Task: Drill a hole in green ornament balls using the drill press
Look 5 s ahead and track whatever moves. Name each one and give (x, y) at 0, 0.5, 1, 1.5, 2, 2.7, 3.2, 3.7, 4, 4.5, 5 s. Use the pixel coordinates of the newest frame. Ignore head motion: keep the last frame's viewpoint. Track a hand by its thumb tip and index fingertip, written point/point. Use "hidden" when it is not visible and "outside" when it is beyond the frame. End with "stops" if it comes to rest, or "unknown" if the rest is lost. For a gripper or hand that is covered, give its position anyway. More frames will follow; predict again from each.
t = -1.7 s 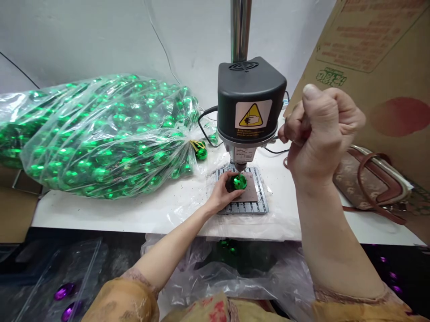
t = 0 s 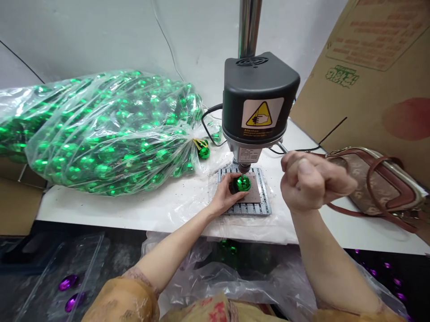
green ornament ball: (243, 184) (245, 256) hidden hidden hidden hidden hidden hidden hidden hidden hidden
green ornament ball: (204, 153) (204, 153) (219, 165) (235, 177) (243, 184) (243, 183) (243, 183) (242, 183) (240, 190) hidden hidden
drill press feed lever: (286, 154) (290, 134) (290, 134) (290, 137) (291, 139) (290, 147) (288, 152) (285, 155) (289, 138) stops
left hand: (248, 192)/(241, 176) (251, 278)/(251, 250) (219, 143)/(213, 147) (237, 178)/(233, 168) (247, 192)/(241, 176) (248, 189)/(239, 177) (249, 189)/(239, 177) (248, 189)/(239, 177) (249, 197)/(236, 186) (218, 183)/(222, 181) (208, 149)/(210, 143)
right hand: (299, 160)/(309, 186) (314, 87)/(325, 130) (318, 92)/(323, 133) (321, 92)/(321, 135) (322, 95)/(322, 138) (314, 137)/(317, 172) (297, 159)/(313, 184) (294, 169)/(304, 191) (314, 106)/(318, 146) (318, 101)/(322, 143) (318, 103)/(320, 143)

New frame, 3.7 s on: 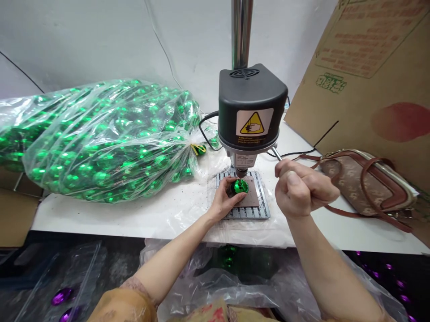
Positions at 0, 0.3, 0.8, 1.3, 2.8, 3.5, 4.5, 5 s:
green ornament ball: (201, 149) (201, 149) (201, 149) hidden (236, 186) (241, 187) stops
drill press feed lever: (280, 159) (282, 143) (283, 142) (281, 141) (284, 146) (285, 149) (281, 156) (281, 159)
left hand: (247, 192)/(238, 181) (247, 200)/(235, 189) (217, 187)/(221, 184) (206, 153)/(209, 147) (240, 193)/(234, 177) (247, 194)/(239, 178) stops
right hand: (289, 173)/(299, 193) (303, 113)/(309, 150) (307, 108)/(313, 147) (307, 110)/(311, 148) (313, 113)/(308, 151) (307, 130)/(312, 164) (291, 168)/(301, 190) (288, 173)/(300, 193)

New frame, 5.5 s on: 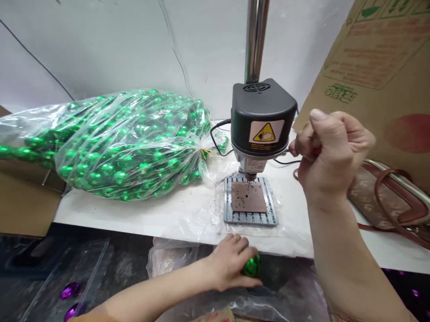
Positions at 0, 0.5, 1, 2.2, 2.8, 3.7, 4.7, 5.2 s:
green ornament ball: hidden hidden hidden (215, 159) (233, 183) (239, 185) (248, 192) (248, 192)
drill press feed lever: (293, 148) (291, 152) (290, 150) (291, 147) (293, 150) (293, 151) (293, 145) (292, 158)
clear plastic bag of green balls: (124, 145) (114, 146) (113, 140) (131, 141) stops
left hand: (262, 283)/(254, 249) (180, 175)/(169, 165) (172, 147)/(175, 149) (219, 163)/(216, 154) (235, 183)/(229, 175) (244, 190)/(237, 179) (254, 200)/(246, 184) (255, 200)/(245, 185)
right hand: (312, 114)/(319, 148) (310, 119)/(318, 152) (310, 121)/(318, 154) (312, 119)/(318, 155) (317, 117)/(319, 153) (316, 119)/(317, 156) (313, 101)/(317, 141) (312, 149)/(319, 181)

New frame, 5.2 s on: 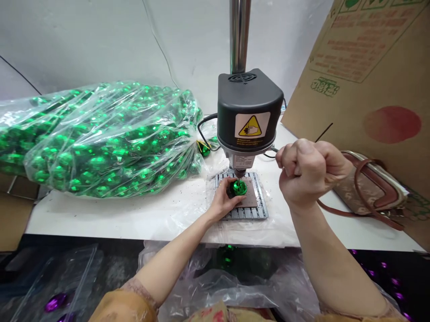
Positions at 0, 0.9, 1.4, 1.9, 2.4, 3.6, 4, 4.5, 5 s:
green ornament ball: (239, 188) (239, 188) (241, 213) hidden hidden hidden hidden hidden hidden
green ornament ball: (205, 149) (205, 149) (205, 149) (205, 153) (205, 154) (239, 187) stops
drill press feed lever: (279, 153) (278, 157) (279, 141) (279, 139) (278, 139) (282, 143) (282, 144) (280, 153) (279, 155)
left hand: (246, 195)/(236, 181) (246, 195)/(236, 181) (252, 225)/(240, 207) (213, 161)/(215, 157) (211, 160)/(209, 149) (243, 193)/(234, 180) stops
right hand: (299, 143)/(306, 175) (285, 172)/(298, 192) (296, 100)/(307, 135) (300, 102)/(307, 137) (300, 103)/(304, 140) (306, 97)/(307, 140) (305, 100)/(307, 143) (300, 140)/(306, 172) (295, 156)/(304, 181)

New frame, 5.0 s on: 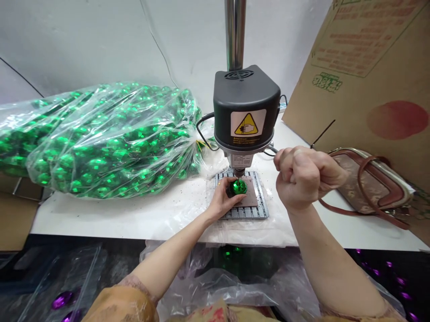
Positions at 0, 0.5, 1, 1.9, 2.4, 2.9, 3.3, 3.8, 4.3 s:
green ornament ball: (239, 187) (239, 187) (236, 204) hidden hidden hidden hidden hidden hidden
green ornament ball: hidden hidden hidden (206, 149) (211, 159) (216, 170) (222, 180) (232, 183) (237, 183)
drill press feed lever: (277, 154) (277, 156) (279, 144) (278, 142) (284, 142) (301, 125) (282, 144) stops
left hand: (245, 194)/(236, 180) (246, 194)/(236, 181) (246, 211)/(234, 198) (196, 172)/(199, 167) unknown
right hand: (293, 155)/(303, 180) (284, 172)/(297, 191) (296, 106)/(304, 145) (298, 110)/(299, 150) (299, 108)/(298, 149) (325, 93)/(306, 144) (303, 109)/(302, 150) (308, 109)/(304, 151) (305, 109)/(305, 152)

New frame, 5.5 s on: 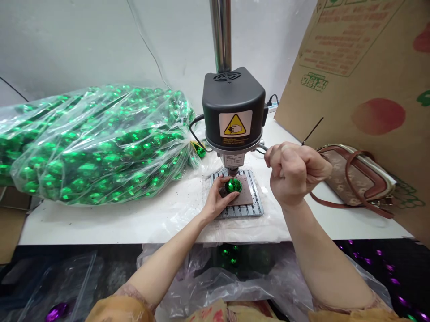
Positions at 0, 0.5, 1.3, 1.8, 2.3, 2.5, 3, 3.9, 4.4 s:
green ornament ball: (233, 187) (233, 187) (240, 262) hidden hidden hidden hidden hidden hidden
green ornament ball: (200, 151) (200, 151) (200, 151) (199, 152) (198, 152) (200, 169) (220, 178) (235, 186) (234, 187)
drill press feed lever: (268, 151) (267, 155) (266, 143) (264, 141) (264, 140) (265, 143) (268, 145) (268, 145) (268, 150)
left hand: (238, 193)/(231, 180) (238, 193)/(231, 180) (251, 277)/(243, 252) unknown
right hand: (283, 150)/(291, 176) (275, 165)/(287, 185) (283, 103)/(291, 140) (283, 106)/(287, 144) (283, 109)/(287, 145) (284, 108)/(287, 145) (287, 108)/(289, 146) (287, 108)/(290, 146) (285, 132)/(293, 164)

